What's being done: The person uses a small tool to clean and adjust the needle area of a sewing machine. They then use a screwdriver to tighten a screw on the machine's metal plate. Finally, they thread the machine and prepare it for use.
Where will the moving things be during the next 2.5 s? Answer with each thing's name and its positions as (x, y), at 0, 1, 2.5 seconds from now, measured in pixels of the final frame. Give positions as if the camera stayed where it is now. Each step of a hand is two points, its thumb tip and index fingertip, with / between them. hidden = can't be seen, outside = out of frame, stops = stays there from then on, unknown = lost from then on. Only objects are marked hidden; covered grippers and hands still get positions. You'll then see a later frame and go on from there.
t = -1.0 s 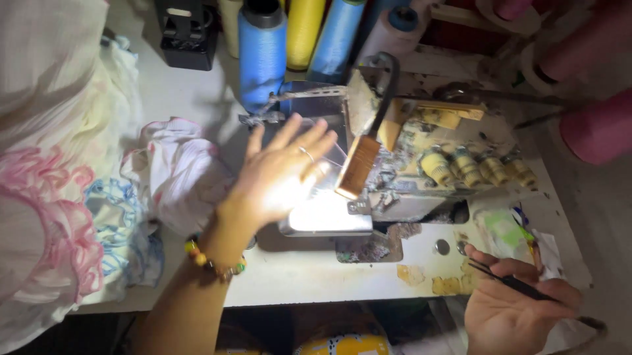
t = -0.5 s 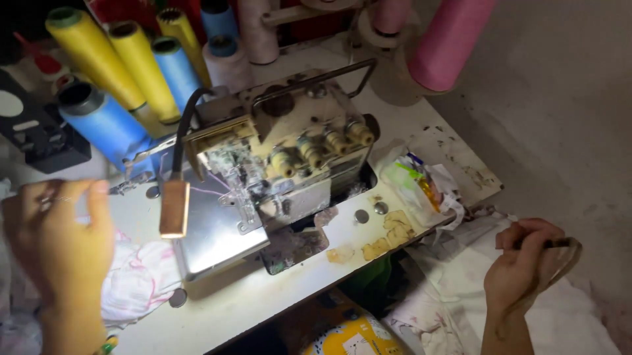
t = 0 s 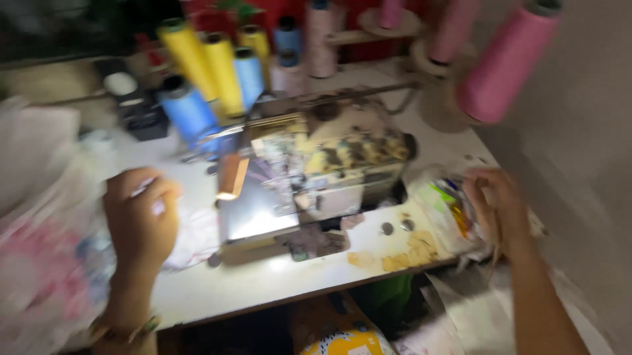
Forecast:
black thread snips with cord: (481, 194) (452, 197) (452, 197)
left hand: (163, 192)/(176, 194) (265, 180)/(255, 178) (246, 238)/(254, 221)
right hand: (470, 184)/(467, 176) (262, 54)/(254, 49) (455, 191)/(451, 184)

